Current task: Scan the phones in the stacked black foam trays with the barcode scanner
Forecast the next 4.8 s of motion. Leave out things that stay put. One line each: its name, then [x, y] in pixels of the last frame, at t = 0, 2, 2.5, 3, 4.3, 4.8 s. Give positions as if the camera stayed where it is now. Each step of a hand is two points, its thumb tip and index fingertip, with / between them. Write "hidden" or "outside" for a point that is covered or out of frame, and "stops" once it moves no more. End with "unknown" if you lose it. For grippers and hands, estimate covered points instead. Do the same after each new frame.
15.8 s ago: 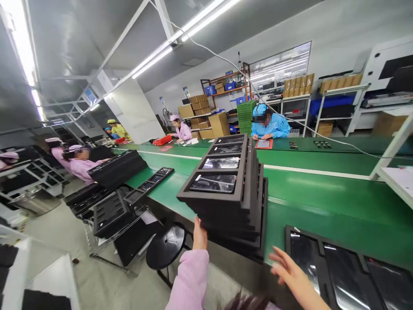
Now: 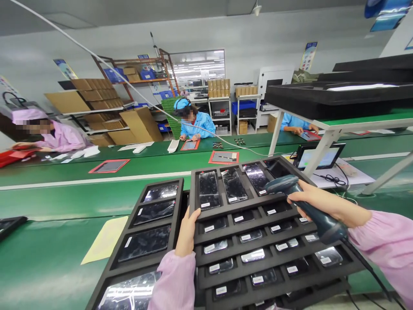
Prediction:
handheld barcode scanner: [305, 207] [229, 270] [266, 248] [297, 239] [366, 239] [367, 255]
right hand: [287, 196]/[289, 189] [216, 249]/[221, 238] [249, 230]/[255, 222] [277, 224]/[284, 217] [339, 224]/[340, 217] [337, 238]/[336, 229]

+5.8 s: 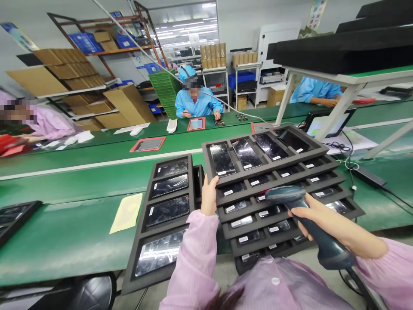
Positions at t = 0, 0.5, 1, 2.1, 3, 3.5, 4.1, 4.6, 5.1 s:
handheld barcode scanner: [308, 221] [276, 239] [267, 240] [313, 246] [381, 212] [393, 213] [410, 236] [406, 244] [409, 246]
right hand: [289, 210]/[291, 204] [255, 225]/[258, 216] [247, 228]/[251, 217] [291, 230]/[294, 226] [356, 200]/[353, 195] [367, 202]/[364, 196] [383, 221]/[382, 218] [375, 228]/[373, 221] [380, 232]/[374, 223]

